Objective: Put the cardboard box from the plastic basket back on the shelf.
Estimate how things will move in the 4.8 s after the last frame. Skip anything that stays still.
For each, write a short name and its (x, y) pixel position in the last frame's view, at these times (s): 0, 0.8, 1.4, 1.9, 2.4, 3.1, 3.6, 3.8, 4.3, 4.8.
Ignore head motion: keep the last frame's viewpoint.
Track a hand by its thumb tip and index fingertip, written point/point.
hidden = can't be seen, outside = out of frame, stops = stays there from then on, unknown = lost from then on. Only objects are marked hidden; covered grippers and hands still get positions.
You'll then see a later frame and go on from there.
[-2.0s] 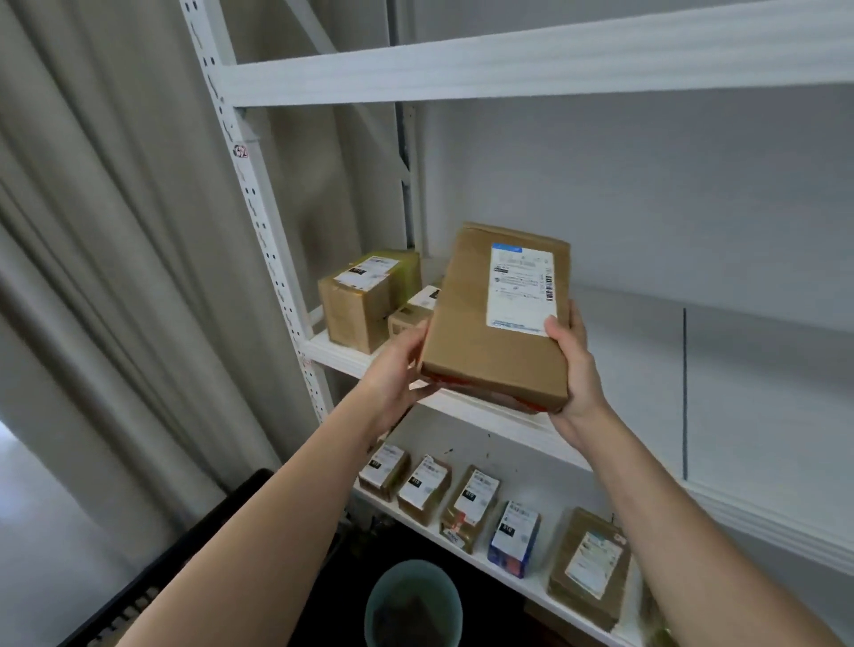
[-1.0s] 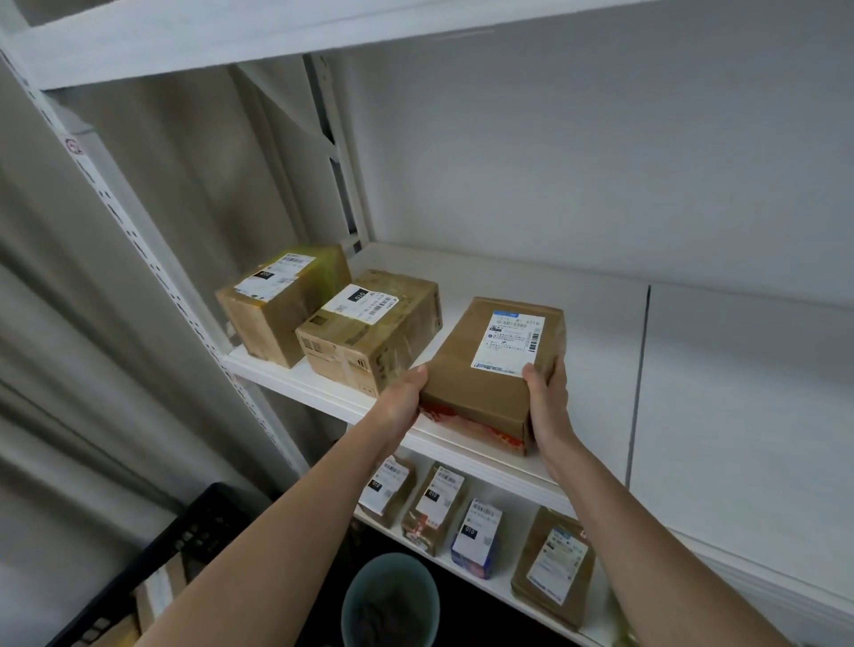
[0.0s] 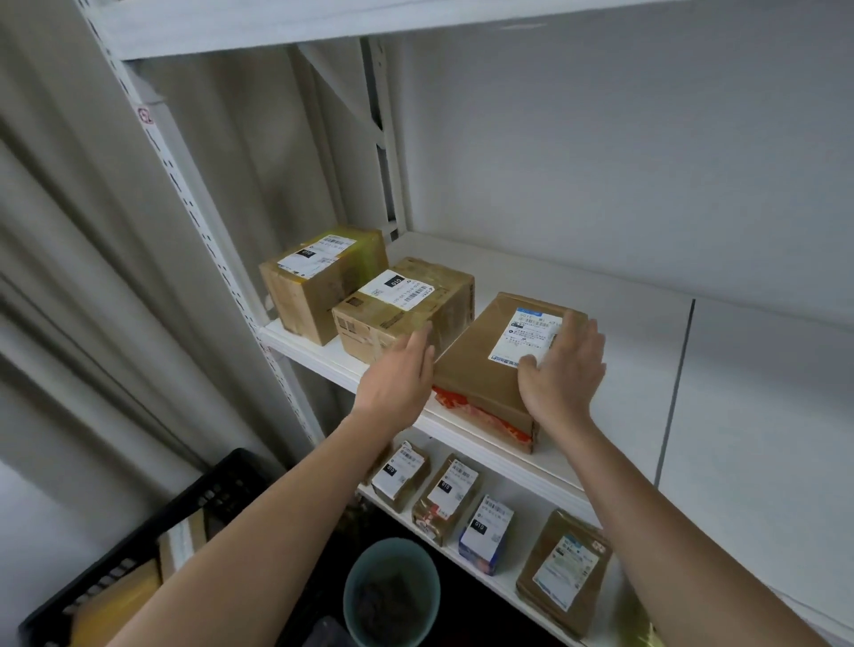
cardboard box with white tape and 3408 label: (183, 543) (183, 543) (183, 543) (183, 543) (171, 543) (121, 482) (48, 488) (22, 496) (168, 448) (601, 432)
left hand: (432, 339)/(432, 320) (55, 543)/(27, 507) (43, 606)/(30, 577) (151, 595)/(153, 584) (178, 552)/(168, 582) (99, 490)/(104, 508) outside/(57, 500) outside/(49, 499) (120, 478)/(168, 429) (533, 450)/(508, 407)
right hand: (533, 357)/(567, 315) (184, 471)/(166, 423) (137, 579)/(140, 540) (193, 579)/(215, 551) (197, 565)/(202, 542) (145, 488)/(172, 459) (93, 488)/(95, 467) (67, 498)/(80, 462) (243, 460)/(281, 410) (694, 454)/(687, 412)

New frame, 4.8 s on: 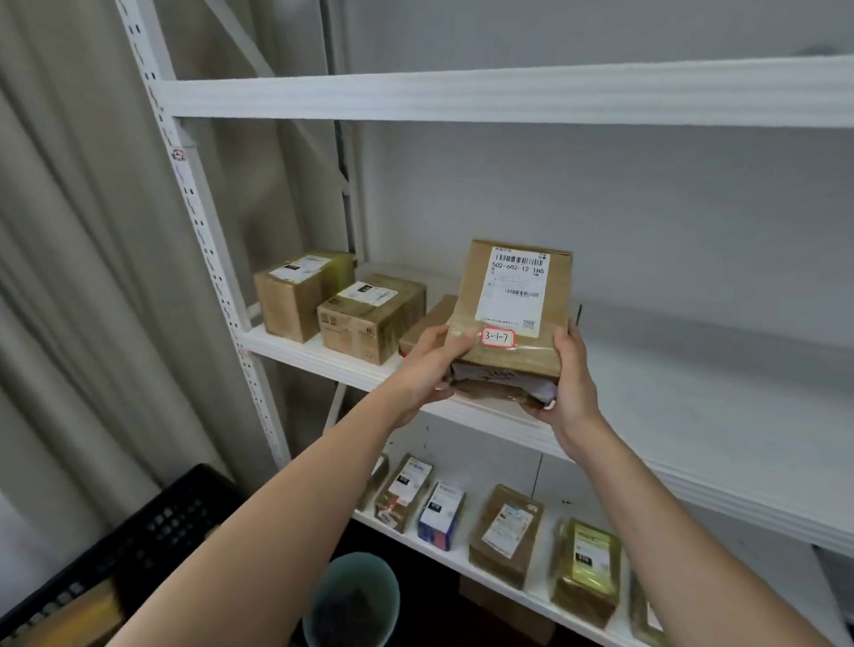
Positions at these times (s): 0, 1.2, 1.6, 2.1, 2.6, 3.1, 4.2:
cardboard box with white tape and 3408 label: (511, 317) (562, 360) stops
left hand: (478, 329)/(462, 327) (536, 362)/(542, 370) (524, 353)/(511, 356) (332, 383)/(312, 351) outside outside (26, 637)/outside
right hand: (557, 331)/(556, 317) (590, 362)/(587, 364) (594, 368)/(615, 362) (418, 360)/(429, 319) (78, 470)/(82, 419) (41, 520)/(43, 488) (105, 599)/(136, 587)

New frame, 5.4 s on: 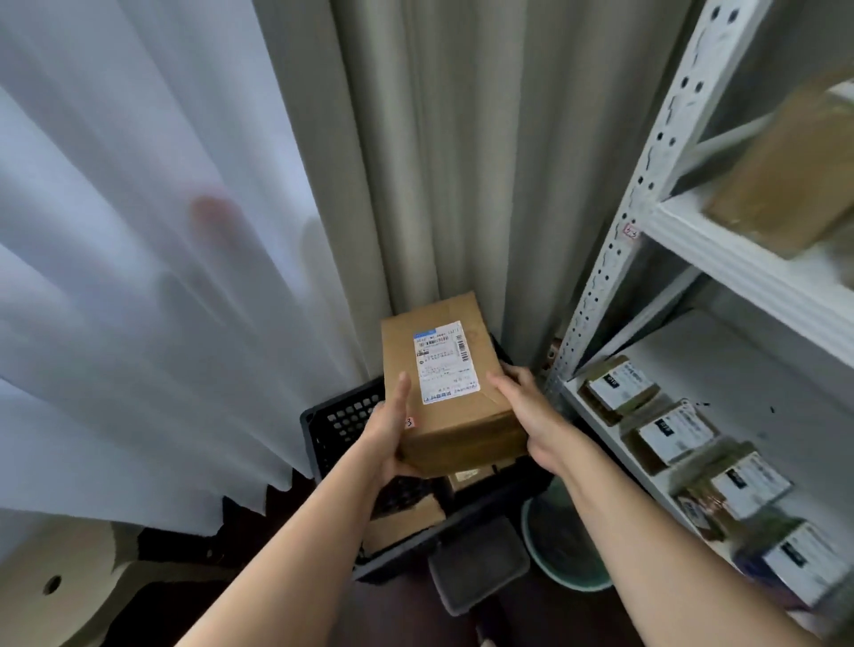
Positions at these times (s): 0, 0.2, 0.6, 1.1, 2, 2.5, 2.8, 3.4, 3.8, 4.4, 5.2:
large cardboard box with yellow tape: (447, 383) (453, 400) (589, 436) hidden hidden hidden hidden hidden hidden hidden hidden
left hand: (410, 369)/(408, 402) (393, 395)/(413, 415) (452, 392)/(484, 406) outside unknown
right hand: (486, 370)/(492, 369) (499, 403)/(516, 393) (657, 497)/(657, 399) unknown

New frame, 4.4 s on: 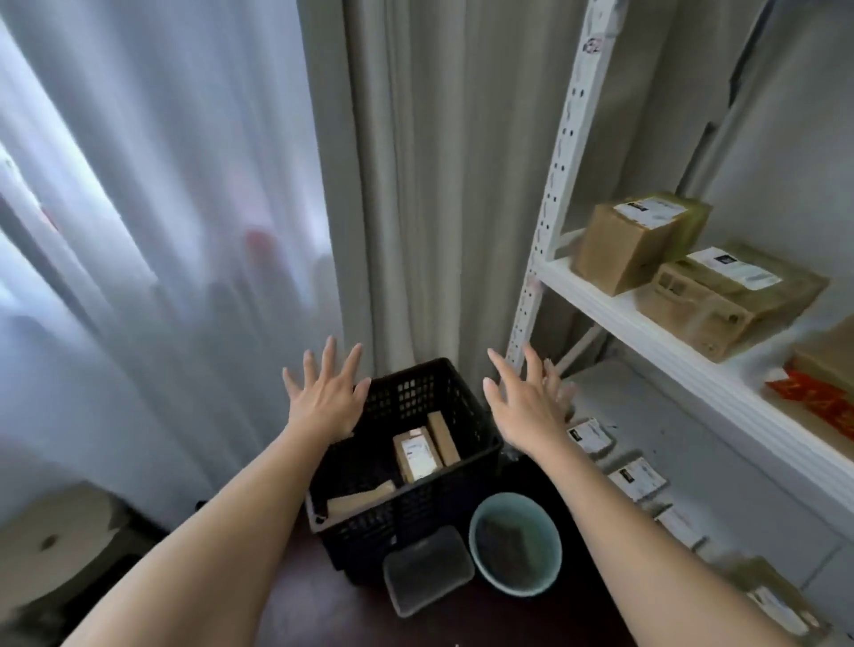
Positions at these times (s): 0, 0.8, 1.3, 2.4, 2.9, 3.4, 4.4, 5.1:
small flat cardboard box with large white label: (360, 500) (360, 500) (370, 493) (391, 395) (431, 328) (540, 347) outside hidden
left hand: (368, 375)/(357, 340) (350, 450)/(334, 437) (347, 501)/(341, 469) (380, 410)/(373, 415) (416, 346)/(420, 352) (504, 382)/(499, 353) outside unknown
right hand: (489, 374)/(491, 348) (398, 440)/(397, 435) (387, 478)/(393, 479) (416, 389)/(417, 395) (459, 333)/(457, 331) (580, 366)/(583, 341) outside unknown

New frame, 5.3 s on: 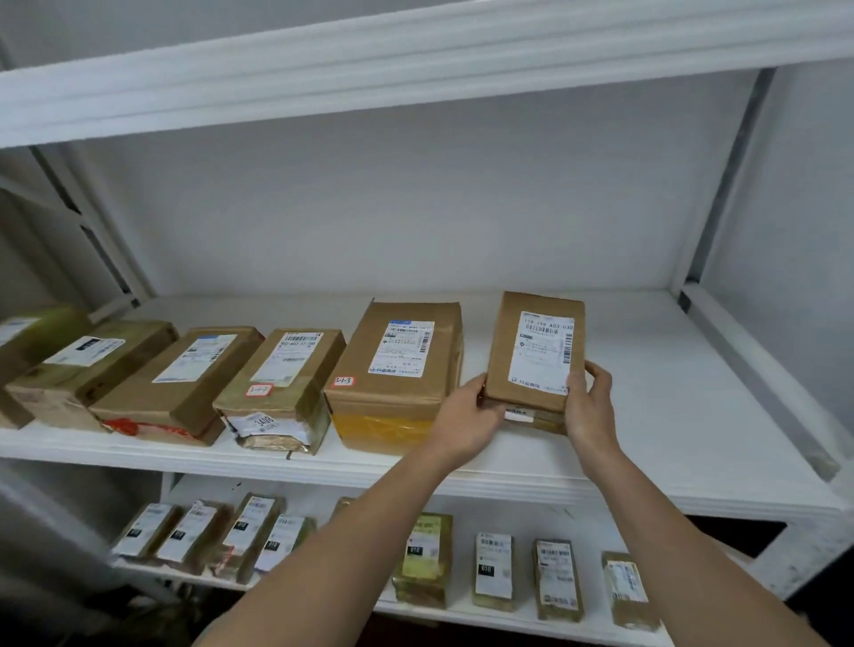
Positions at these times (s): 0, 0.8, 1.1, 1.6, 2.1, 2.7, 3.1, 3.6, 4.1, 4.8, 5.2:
small flat cardboard box with large white label: (535, 360) (541, 401) (540, 400) (547, 397) stops
left hand: (501, 406)/(510, 382) (502, 461)/(514, 413) (494, 442)/(500, 409) (330, 364)/(330, 321) outside outside outside outside outside outside outside
right hand: (577, 364)/(580, 362) (577, 396)/(577, 400) (586, 395)/(593, 387) (450, 346)/(464, 314) (93, 415)/(109, 373) outside outside outside outside outside outside

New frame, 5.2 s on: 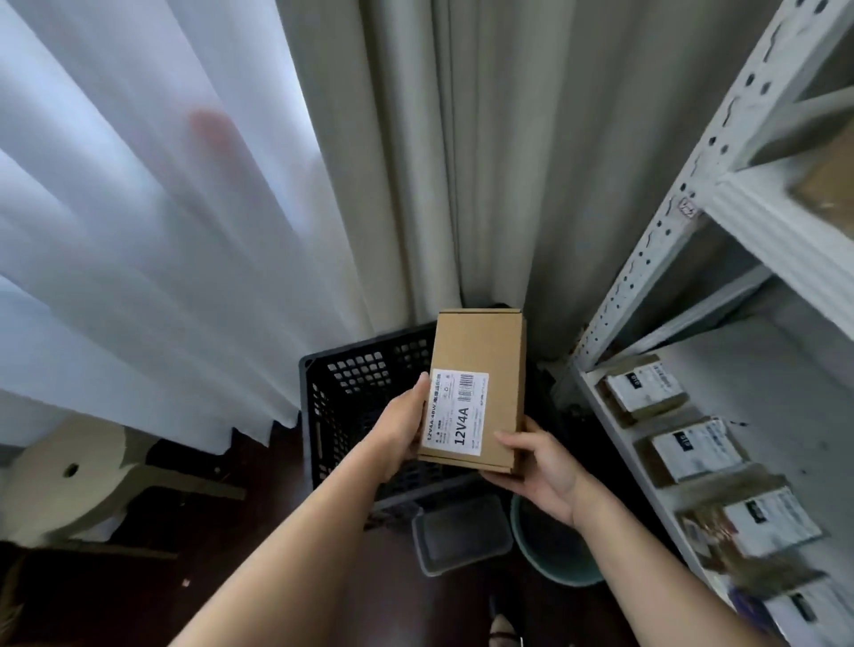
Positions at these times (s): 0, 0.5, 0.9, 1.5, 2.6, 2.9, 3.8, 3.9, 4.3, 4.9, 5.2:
slim cardboard box with 12V4A label: (474, 388) (555, 539) outside hidden hidden hidden hidden hidden hidden hidden hidden
left hand: (432, 374)/(457, 402) (484, 632)/(501, 545) outside unknown
right hand: (492, 440)/(486, 412) outside/(564, 582) outside unknown

